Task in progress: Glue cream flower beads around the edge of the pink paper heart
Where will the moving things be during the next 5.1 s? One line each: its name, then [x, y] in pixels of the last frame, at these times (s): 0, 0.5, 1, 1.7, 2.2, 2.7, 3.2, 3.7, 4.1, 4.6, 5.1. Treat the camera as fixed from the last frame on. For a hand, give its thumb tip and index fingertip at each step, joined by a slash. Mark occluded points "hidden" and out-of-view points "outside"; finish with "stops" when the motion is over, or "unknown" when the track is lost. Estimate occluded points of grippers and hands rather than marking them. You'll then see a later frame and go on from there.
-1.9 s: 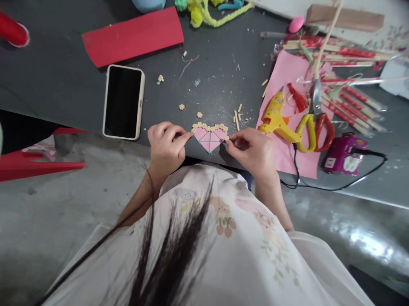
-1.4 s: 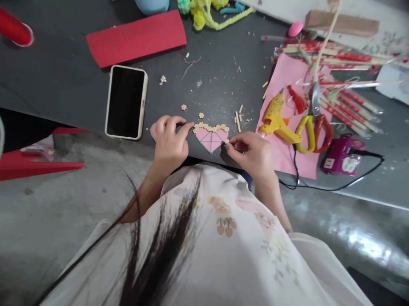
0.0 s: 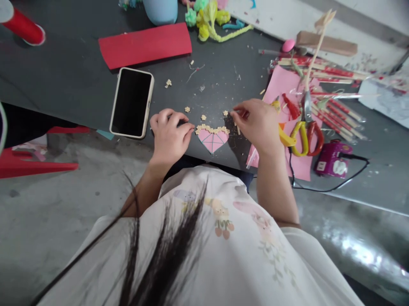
cream flower bead: [226, 113] [226, 113] [226, 113] [226, 113] [226, 113] [226, 113] [226, 113] [226, 113] [226, 112] [230, 105] [228, 119]
left hand: [193, 129]/[194, 129] [194, 128]/[195, 132] [190, 127]/[192, 129] [187, 135]/[197, 136] [188, 136]/[198, 136] [188, 137]/[198, 135] [191, 140]/[200, 133] [187, 139]/[198, 132] [180, 139]/[192, 134] [184, 137]/[197, 132] [211, 139]/[229, 125]
right hand: [231, 112]/[232, 114] [244, 130]/[240, 128] [243, 139]/[239, 138] [233, 139]/[227, 135] [231, 139]/[226, 135] [210, 139]/[203, 132] [210, 140]/[203, 131] [232, 129]/[227, 122] [229, 114]/[226, 110] [230, 108]/[228, 108] [232, 119]/[223, 124]

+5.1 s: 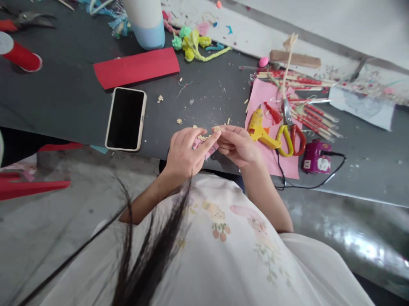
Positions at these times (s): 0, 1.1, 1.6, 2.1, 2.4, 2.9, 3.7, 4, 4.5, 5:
cream flower bead: [217, 129] [193, 147] [193, 149] [192, 147] [192, 146] [191, 146] [220, 145] [219, 145] stops
left hand: [203, 147]/[218, 134] [176, 155]/[184, 155] [176, 153]/[186, 150] [180, 148]/[189, 143] [180, 147]/[190, 143] [181, 147]/[189, 143] [201, 154]/[206, 152] [214, 147]/[218, 142] [216, 144]/[217, 141] [216, 142]/[216, 141]
right hand: [219, 129]/[213, 134] [197, 148]/[195, 146] [195, 148]/[197, 149] [194, 148]/[196, 148] [193, 147]/[197, 149] [194, 148]/[197, 149] [220, 147]/[222, 148] [220, 146]/[222, 147] stops

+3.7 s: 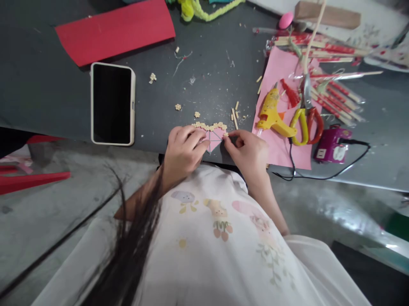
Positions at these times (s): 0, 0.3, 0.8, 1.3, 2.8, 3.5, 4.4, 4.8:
left hand: [204, 147]/[210, 144] [219, 138]/[224, 132] [222, 134]/[222, 130] [222, 132]/[221, 130] [223, 134]/[223, 127] [197, 152]/[203, 156] [197, 156]/[204, 160] [199, 155]/[204, 160]
right hand: [225, 137]/[228, 137] [226, 136]/[227, 137] [228, 134]/[228, 135] [228, 134]/[226, 135] [229, 131]/[223, 128] stops

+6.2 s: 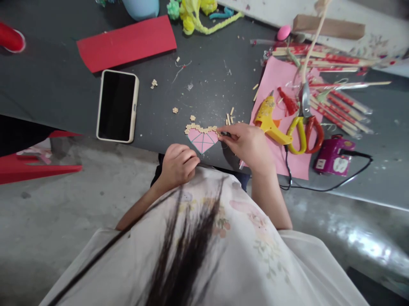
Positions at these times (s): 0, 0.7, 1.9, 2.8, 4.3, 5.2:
left hand: [195, 159]/[198, 163] [194, 159]/[198, 164] [197, 157]/[201, 162] [213, 138]/[216, 132] [200, 158]/[201, 162] [198, 165]/[197, 169]

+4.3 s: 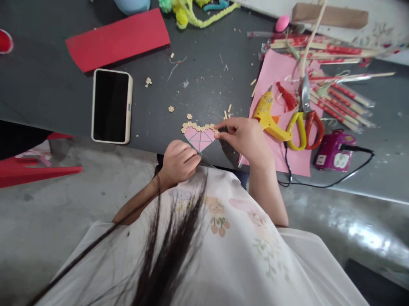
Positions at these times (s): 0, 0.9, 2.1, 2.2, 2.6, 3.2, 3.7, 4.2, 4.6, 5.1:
left hand: [197, 157]/[199, 162] [195, 164]/[195, 168] [206, 143]/[215, 135] [207, 143]/[216, 134] [208, 144]/[216, 134] [205, 155]/[211, 152] [204, 158]/[208, 157] stops

